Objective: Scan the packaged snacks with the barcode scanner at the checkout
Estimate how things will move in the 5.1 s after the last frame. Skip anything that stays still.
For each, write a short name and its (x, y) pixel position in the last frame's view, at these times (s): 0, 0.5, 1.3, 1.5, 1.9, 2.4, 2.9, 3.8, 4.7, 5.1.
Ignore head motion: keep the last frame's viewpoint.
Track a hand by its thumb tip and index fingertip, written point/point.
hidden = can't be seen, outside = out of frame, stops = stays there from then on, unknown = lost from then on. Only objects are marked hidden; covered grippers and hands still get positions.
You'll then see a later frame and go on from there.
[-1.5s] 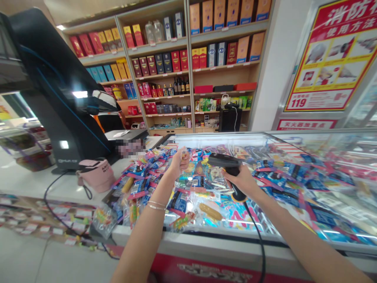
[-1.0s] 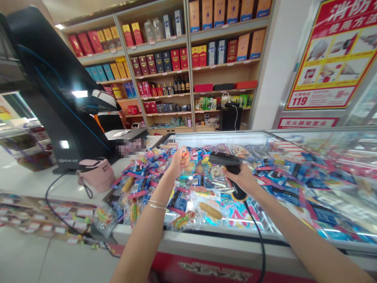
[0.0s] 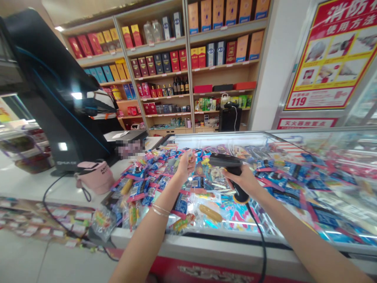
black handheld barcode scanner: (232, 168) (232, 168) (233, 168) (240, 159) (279, 154) (376, 194) (372, 197) (349, 175) (217, 174) (219, 173)
clear packet with yellow snack: (191, 158) (192, 159) (192, 160) (186, 154) (211, 160) (262, 173) (256, 176) (245, 181) stops
left hand: (192, 148)/(191, 161) (194, 149)/(192, 163) (194, 149)/(191, 162) (189, 146)/(186, 155) (215, 156)/(208, 160) (265, 171)/(258, 164) (279, 184)/(269, 169) (209, 145)/(206, 139) (149, 169)/(142, 163) (180, 149)/(181, 150)
right hand: (219, 172)/(228, 181) (220, 173)/(229, 182) (221, 171)/(228, 178) (227, 160)/(233, 166) (265, 152)/(267, 157) (355, 188)/(358, 193) (356, 192)/(355, 197) (332, 174)/(330, 173) (208, 174)/(212, 180) (210, 171)/(213, 176)

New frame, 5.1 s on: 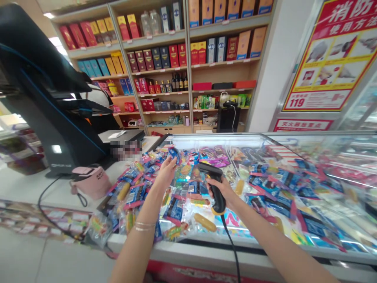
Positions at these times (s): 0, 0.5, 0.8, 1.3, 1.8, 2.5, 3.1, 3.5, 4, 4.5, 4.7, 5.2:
black handheld barcode scanner: (214, 180) (218, 178) (216, 178) (218, 176) (286, 168) (345, 201) (361, 197) (286, 168) (212, 174) (210, 180) stops
blue and pink snack packet: (173, 154) (180, 159) (180, 161) (179, 158) (232, 177) (260, 188) hidden hidden hidden hidden hidden hidden
blue and pink snack packet: hidden hidden hidden hidden hidden hidden hidden hidden hidden hidden (165, 170) (177, 162)
left hand: (177, 156)/(178, 155) (186, 166)/(181, 155) (187, 167)/(181, 156) (185, 166)/(178, 155) (236, 185)/(225, 172) (272, 192)/(254, 177) (255, 176)/(237, 159) (183, 159)/(173, 147) (160, 166)/(158, 167) (165, 172)/(161, 167) (168, 174)/(164, 167) (180, 168)/(179, 156)
right hand: (206, 178)/(209, 183) (209, 178)/(210, 182) (208, 178)/(210, 184) (209, 175)/(211, 179) (276, 167)/(279, 169) (332, 199)/(333, 196) (342, 196)/(348, 192) (272, 170)/(275, 170) (203, 175)/(206, 179) (202, 180)/(205, 188) stops

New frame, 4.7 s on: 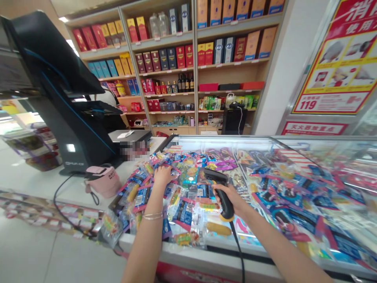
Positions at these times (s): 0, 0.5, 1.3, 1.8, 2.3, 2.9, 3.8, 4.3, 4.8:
black handheld barcode scanner: (220, 185) (221, 185) (222, 184) (251, 167) (371, 214) outside (257, 183) (227, 180) (226, 187)
blue and pink snack packet: (172, 171) (185, 165) (184, 164) (207, 153) (268, 191) (269, 187) hidden hidden hidden
blue and pink snack packet: hidden hidden hidden hidden hidden hidden (194, 173) (201, 173) (184, 164)
left hand: (176, 175)/(172, 168) (188, 170)/(187, 158) (186, 169)/(183, 159) (211, 157)/(204, 153) (278, 198)/(264, 180) (274, 189)/(265, 176) (199, 178)/(197, 170) (203, 178)/(194, 175) (187, 162)/(184, 161)
right hand: (213, 185)/(215, 192) (212, 187)/(216, 194) (213, 184)/(217, 189) (242, 167)/(245, 170) (350, 206)/(355, 211) (366, 209)/(368, 215) (248, 181)/(248, 183) (222, 180)/(223, 183) (221, 186)/(222, 191)

